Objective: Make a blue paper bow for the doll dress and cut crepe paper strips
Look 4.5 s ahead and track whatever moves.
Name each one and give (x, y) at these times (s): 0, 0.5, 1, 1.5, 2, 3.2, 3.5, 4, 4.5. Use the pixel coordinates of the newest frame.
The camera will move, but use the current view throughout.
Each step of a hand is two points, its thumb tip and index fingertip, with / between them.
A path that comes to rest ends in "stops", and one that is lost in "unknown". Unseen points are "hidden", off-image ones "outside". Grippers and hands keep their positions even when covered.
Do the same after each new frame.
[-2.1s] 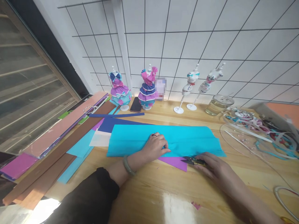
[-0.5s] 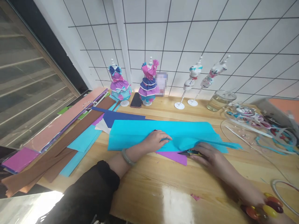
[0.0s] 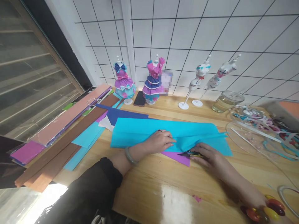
black and yellow thread snips: (189, 154) (189, 154) (189, 154) (189, 153) (187, 154) (184, 154) stops
right hand: (193, 158)/(188, 153) (192, 158)/(188, 153) (191, 158)/(188, 154) (192, 157)/(189, 154) (190, 157)/(187, 154) (186, 157)/(184, 153) (187, 157)/(184, 154) (184, 156)/(182, 154) (184, 156)/(182, 154)

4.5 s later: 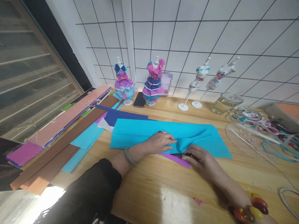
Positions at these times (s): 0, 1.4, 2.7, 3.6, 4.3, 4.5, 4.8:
large turquoise crepe paper sheet: (171, 133) (170, 133) (170, 133) (164, 133) (171, 138) (170, 136) (177, 135)
black and yellow thread snips: (183, 156) (180, 157) (176, 155) (177, 156) (240, 138) (230, 138) (236, 136)
left hand: (174, 149)/(177, 145) (173, 148)/(177, 145) (173, 147)/(177, 144) (174, 148)/(179, 142) (166, 131)/(164, 122) (165, 129)/(162, 121) (171, 127)/(163, 126)
right hand: (184, 157)/(182, 156) (181, 159)/(180, 157) (176, 158)/(175, 155) (179, 161)/(177, 156) (232, 138)/(236, 150) (221, 143)/(229, 151) (231, 141)/(232, 147)

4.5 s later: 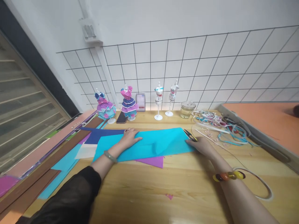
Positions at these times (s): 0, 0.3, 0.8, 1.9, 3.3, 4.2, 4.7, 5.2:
large turquoise crepe paper sheet: (147, 144) (152, 142) (158, 142) stops
black and yellow thread snips: (190, 135) (195, 133) (200, 128) (167, 153) (170, 157) (164, 159) stops
left hand: (142, 138)/(140, 132) (146, 135)/(141, 136) (153, 140)/(152, 137) (154, 153)/(151, 150) (154, 152)/(152, 149) (154, 159)/(155, 144) stops
right hand: (186, 141)/(193, 146) (192, 138)/(195, 143) (195, 131)/(195, 132) (167, 154)/(170, 157) (170, 159)/(172, 159) (164, 162)/(165, 159) stops

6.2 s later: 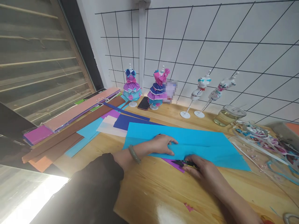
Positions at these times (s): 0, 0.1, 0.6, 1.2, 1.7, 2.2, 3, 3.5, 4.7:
black and yellow thread snips: (184, 163) (183, 163) (182, 162) (180, 163) (180, 162) (180, 163) (178, 161) (177, 161) (174, 160)
left hand: (175, 157)/(178, 144) (175, 157)/(178, 144) (175, 157)/(178, 144) (175, 157)/(178, 145) (176, 158)/(178, 145) (162, 152)/(167, 143) (162, 153)/(167, 144) stops
right hand: (184, 166)/(184, 163) (184, 166)/(183, 162) (182, 166)/(183, 163) (181, 167)/(182, 163) (181, 166)/(182, 163) (181, 168)/(181, 163) (179, 166)/(179, 162) (178, 166)/(179, 161) (175, 164)/(177, 162)

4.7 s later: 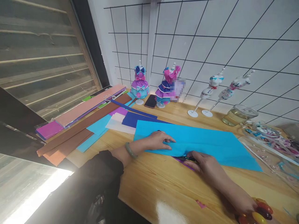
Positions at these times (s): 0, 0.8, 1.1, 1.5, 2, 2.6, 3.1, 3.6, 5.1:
black and yellow thread snips: (184, 158) (181, 158) (181, 158) (178, 157) (177, 157) (176, 157) (174, 157) (174, 157) (169, 156)
right hand: (186, 162)/(186, 160) (182, 162)/(185, 160) (182, 162)/(184, 159) (178, 161)/(181, 158) (177, 161)/(179, 158) (177, 161)/(179, 157) (173, 160)/(176, 157) (173, 160)/(176, 158) (168, 160)/(171, 156)

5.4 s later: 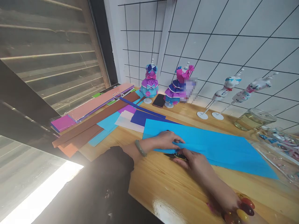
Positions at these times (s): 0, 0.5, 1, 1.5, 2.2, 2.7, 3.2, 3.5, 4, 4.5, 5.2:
black and yellow thread snips: (176, 156) (175, 156) (175, 157) (175, 156) (172, 155) (172, 155) (172, 154) (172, 155) (169, 154) (168, 154) (166, 154)
left hand: (180, 149)/(184, 144) (180, 150)/(184, 144) (164, 143)/(164, 136) (164, 152)/(163, 147) (165, 151)/(163, 147) (165, 151)/(164, 147) (165, 150)/(164, 148) stops
right hand: (175, 159)/(178, 156) (175, 159)/(178, 157) (175, 160)/(178, 157) (174, 159)/(178, 156) (171, 158)/(174, 156) (171, 158)/(174, 156) (171, 157)/(173, 156) (172, 158)/(175, 157) (169, 156)/(171, 156) (167, 157)/(170, 155) (165, 157)/(169, 155)

